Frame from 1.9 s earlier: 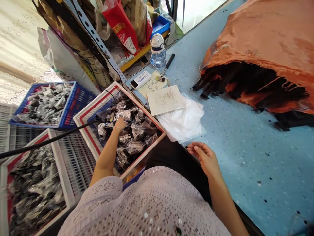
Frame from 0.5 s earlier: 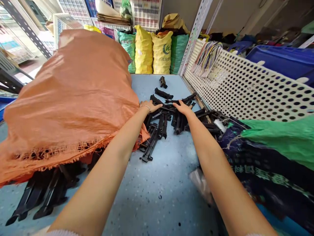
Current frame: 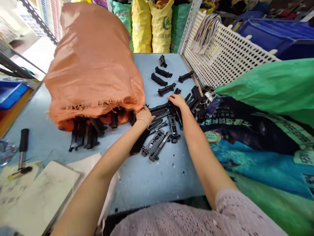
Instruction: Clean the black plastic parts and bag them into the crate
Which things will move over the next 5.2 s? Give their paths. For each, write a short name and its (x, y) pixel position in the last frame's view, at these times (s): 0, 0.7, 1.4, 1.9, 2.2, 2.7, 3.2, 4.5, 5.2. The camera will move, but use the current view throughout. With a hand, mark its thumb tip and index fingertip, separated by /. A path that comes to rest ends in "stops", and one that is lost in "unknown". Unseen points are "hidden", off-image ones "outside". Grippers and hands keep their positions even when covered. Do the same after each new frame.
black plastic part: (159, 146) (163, 160) (133, 199) (137, 189) (140, 195) (150, 216) stops
black plastic part: hidden hidden (149, 160) (143, 161) (125, 200) (116, 214) (134, 200) (139, 220) (139, 220)
black plastic part: hidden hidden (135, 151) (135, 151) (135, 151) (135, 151) (133, 145) (126, 197) (128, 206)
black plastic part: hidden hidden (128, 160) (128, 160) (128, 160) (128, 160) (128, 160) (135, 138) (112, 190)
left hand: (151, 116)/(141, 105) (136, 155)/(140, 144) (133, 199)/(133, 178) (132, 185)/(130, 172) (139, 201)/(127, 173) (114, 190)/(124, 177) (129, 184)/(124, 169) (125, 186)/(122, 173) (110, 190)/(103, 168)
right hand: (166, 98)/(167, 99) (158, 161)/(165, 162) (136, 186)/(141, 184) (144, 162)/(139, 155) (133, 194)/(130, 184) (121, 227)/(130, 214) (137, 145)/(135, 135) (135, 143)/(140, 134) (118, 209)/(129, 201)

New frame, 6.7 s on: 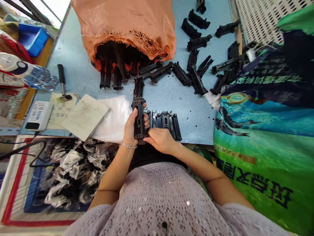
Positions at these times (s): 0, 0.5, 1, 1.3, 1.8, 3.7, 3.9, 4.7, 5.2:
black plastic part: (149, 119) (149, 119) (149, 119) (149, 119) (149, 119) (155, 123) (151, 125) (123, 114) (124, 116)
black plastic part: (139, 121) (144, 125) (142, 137) (126, 117) (104, 110) hidden hidden hidden hidden
clear plastic bag: hidden hidden hidden (121, 118) (114, 129) hidden hidden hidden hidden
left hand: (132, 107)/(141, 105) (143, 117)/(147, 115) (119, 125)/(127, 128) (108, 123)/(106, 123) (107, 122)/(99, 119) unknown
right hand: (143, 137)/(148, 138) (173, 124)/(170, 116) (158, 133)/(152, 127) (139, 123)/(138, 122) (117, 116)/(118, 118) (157, 126)/(161, 123) (158, 128)/(159, 126) (127, 121)/(129, 121) (130, 124)/(129, 123)

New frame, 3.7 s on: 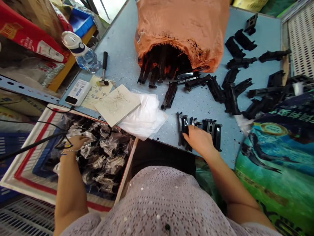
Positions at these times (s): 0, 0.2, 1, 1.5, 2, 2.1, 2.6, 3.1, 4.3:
black plastic part: (195, 123) (195, 123) (195, 123) (195, 123) (195, 123) (195, 123) (195, 123) (193, 130) (170, 114)
black plastic part: (183, 130) (178, 131) (159, 114) (161, 116) (158, 130) (160, 128) (139, 138) hidden hidden
clear plastic bag: hidden (149, 118) (147, 120) (148, 121) (150, 117) (148, 119) (139, 135) hidden hidden
right hand: (182, 133)/(186, 131) (182, 135)/(182, 134) (158, 121)/(158, 121) (161, 124)/(158, 123) (161, 136)/(158, 137) (160, 134)/(158, 135) (155, 150)/(150, 147) (191, 140)/(195, 131) (164, 127)/(163, 118)

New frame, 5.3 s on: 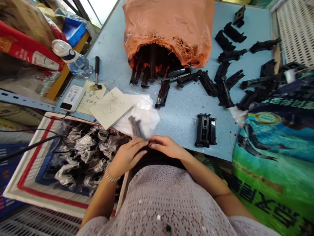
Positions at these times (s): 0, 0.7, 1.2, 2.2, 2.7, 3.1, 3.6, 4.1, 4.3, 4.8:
black plastic part: (203, 130) (188, 127) (172, 120) (153, 115) (159, 115) (156, 112) (154, 113) (166, 113) (160, 137) (150, 124)
clear plastic bag: hidden (145, 116) (139, 115) (139, 112) (141, 115) (141, 117) (140, 115) (144, 118) (146, 117) (150, 123)
left hand: (139, 155)/(146, 145) (140, 123)/(140, 120) (132, 124)/(128, 117) (144, 118)/(146, 120) (144, 122)/(144, 120) (137, 121)/(134, 120) (142, 123)/(145, 119) (136, 125)/(143, 119) (141, 127)/(146, 115) (151, 152)/(160, 141)
right hand: (149, 145)/(144, 140) (181, 131)/(191, 122) (146, 127)/(144, 125) (154, 125)/(151, 122) (156, 124)/(153, 124) (154, 123)/(154, 124) (154, 124)/(153, 124) (164, 124)/(162, 124) (165, 144)/(161, 145) (154, 141)/(151, 140)

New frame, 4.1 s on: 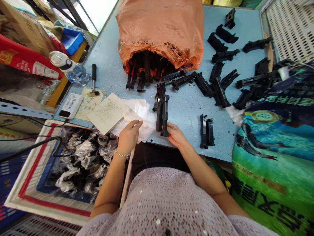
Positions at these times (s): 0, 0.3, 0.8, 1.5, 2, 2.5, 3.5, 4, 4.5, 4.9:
black plastic part: (207, 132) (207, 132) (207, 132) (198, 127) (184, 125) (179, 123) (156, 116) (145, 118) hidden hidden
black plastic part: (162, 115) (158, 140) (147, 127) hidden hidden hidden hidden hidden hidden hidden
black plastic part: (159, 96) (159, 96) (159, 96) (159, 96) (159, 96) (159, 96) (159, 96) (159, 96) (172, 102) (159, 120)
clear plastic bag: (141, 121) (143, 120) (147, 126) hidden hidden hidden hidden hidden hidden hidden
left hand: (134, 129)/(140, 122) (139, 130)/(143, 118) (149, 156)/(157, 144) (118, 141)/(118, 141) (143, 125)/(139, 119) (146, 119)/(143, 116) (133, 121)/(137, 111) (148, 143)/(157, 131) (124, 165)/(117, 169) (157, 118)/(154, 111)
right hand: (160, 127)/(159, 127) (163, 146)/(159, 148) (151, 145)/(149, 143) (196, 134)/(193, 132) (183, 131)/(179, 131) (177, 128)/(174, 130) (155, 123)/(152, 124) (148, 132)/(147, 124) (173, 107)/(174, 103) (158, 138)/(157, 128)

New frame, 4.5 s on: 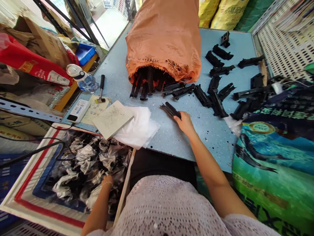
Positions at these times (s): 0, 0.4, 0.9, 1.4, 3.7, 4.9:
black plastic part: (171, 111) (159, 127) (168, 127) (172, 128) (195, 139) (195, 139)
black plastic part: (217, 104) (217, 104) (217, 104) (219, 105) (191, 128) (191, 128)
black plastic part: (202, 96) (202, 96) (202, 96) (202, 96) hidden (161, 133)
black plastic part: (226, 91) (226, 91) (226, 91) (226, 91) (226, 91) (147, 126)
left hand: (122, 172)/(116, 176) (156, 127)/(154, 119) (160, 124)/(161, 123) (168, 134)/(164, 121) unknown
right hand: (172, 117)/(174, 113) (157, 145)/(156, 135) (160, 145)/(163, 145) (215, 106)/(213, 106) (202, 100)/(201, 97) (170, 121)/(170, 124)

